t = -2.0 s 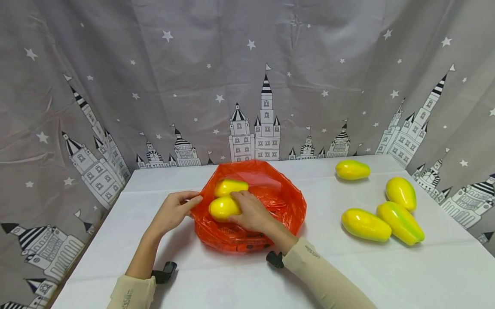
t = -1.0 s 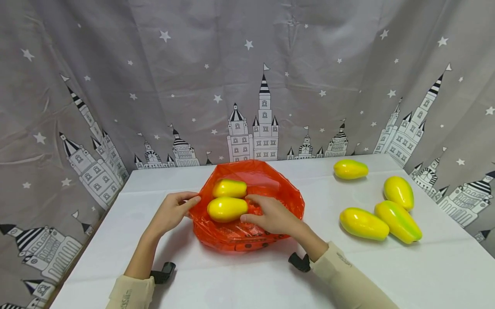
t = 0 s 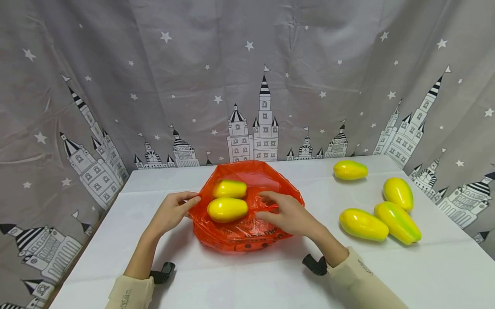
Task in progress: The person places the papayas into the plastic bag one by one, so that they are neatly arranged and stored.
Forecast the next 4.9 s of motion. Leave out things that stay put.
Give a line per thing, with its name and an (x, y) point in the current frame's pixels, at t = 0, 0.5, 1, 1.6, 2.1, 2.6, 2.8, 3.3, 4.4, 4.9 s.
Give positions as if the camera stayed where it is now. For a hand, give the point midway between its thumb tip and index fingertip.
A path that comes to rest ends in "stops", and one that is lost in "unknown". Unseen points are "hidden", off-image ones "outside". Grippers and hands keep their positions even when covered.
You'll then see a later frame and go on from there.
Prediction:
right hand: (248, 205) (259, 205) (272, 205) (290, 201) (311, 205) (330, 204) (335, 207) (342, 209) (341, 216) (339, 216)

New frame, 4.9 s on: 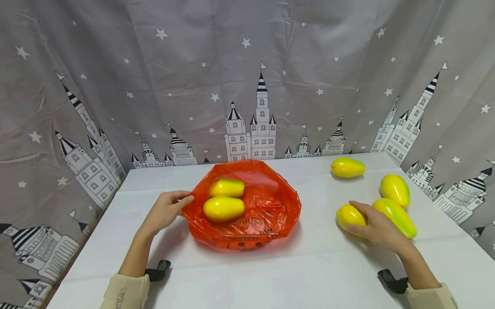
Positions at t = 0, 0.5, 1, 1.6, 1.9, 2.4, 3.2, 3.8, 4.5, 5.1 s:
yellow papaya with green stripe: (357, 219) (356, 218) (357, 213) (355, 209) (350, 209) (340, 206) (334, 206) (323, 209) (311, 209) (290, 206)
right hand: (336, 214) (337, 213) (339, 206) (337, 202) (333, 201) (325, 199) (319, 199) (309, 202) (297, 205) (278, 205)

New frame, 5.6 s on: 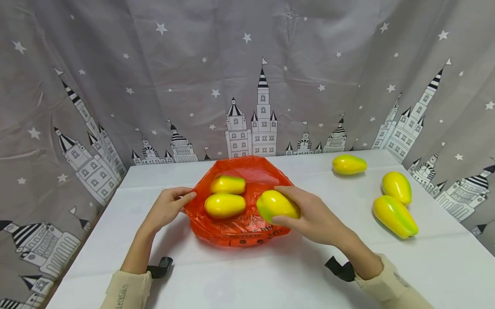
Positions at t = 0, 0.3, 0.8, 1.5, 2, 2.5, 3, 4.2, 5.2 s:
yellow papaya with green stripe: (279, 207) (267, 211) (255, 214) (237, 212) (229, 215) (227, 218) (225, 221) (224, 228) (226, 229)
right hand: (262, 204) (249, 208) (237, 211) (220, 206) (213, 210) (214, 212) (211, 215) (209, 223) (213, 227)

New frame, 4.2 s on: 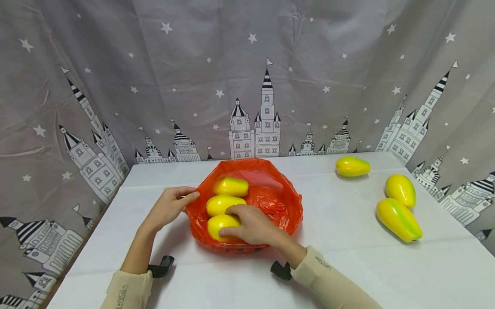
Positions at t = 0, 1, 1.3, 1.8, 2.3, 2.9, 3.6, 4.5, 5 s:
right hand: (212, 223) (216, 227) (213, 227) (212, 227) (214, 224) (222, 216) (247, 209) (275, 209) (291, 207)

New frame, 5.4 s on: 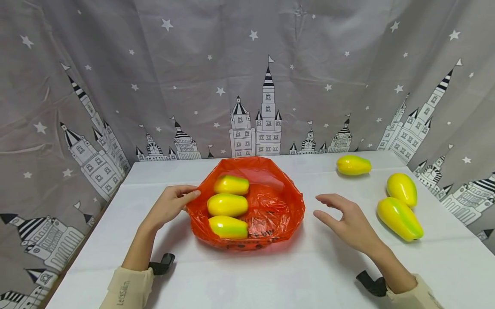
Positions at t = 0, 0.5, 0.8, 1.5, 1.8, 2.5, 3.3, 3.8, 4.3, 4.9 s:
right hand: (306, 205) (327, 205) (343, 202) (376, 198) (380, 200) (375, 207) stops

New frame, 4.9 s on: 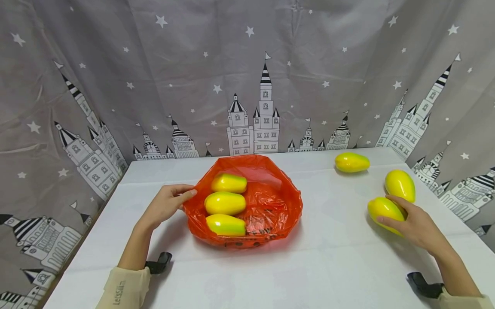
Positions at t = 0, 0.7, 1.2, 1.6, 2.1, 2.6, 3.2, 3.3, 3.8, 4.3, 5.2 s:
yellow papaya with green stripe: (389, 215) (378, 211) (373, 208) (368, 206) (355, 201) (333, 199) (309, 193) (303, 191) (280, 184) (272, 184) (260, 188)
right hand: (370, 206) (360, 202) (357, 201) (352, 200) (337, 195) (316, 194) (293, 190) (287, 189) (264, 181) (255, 182) (242, 186)

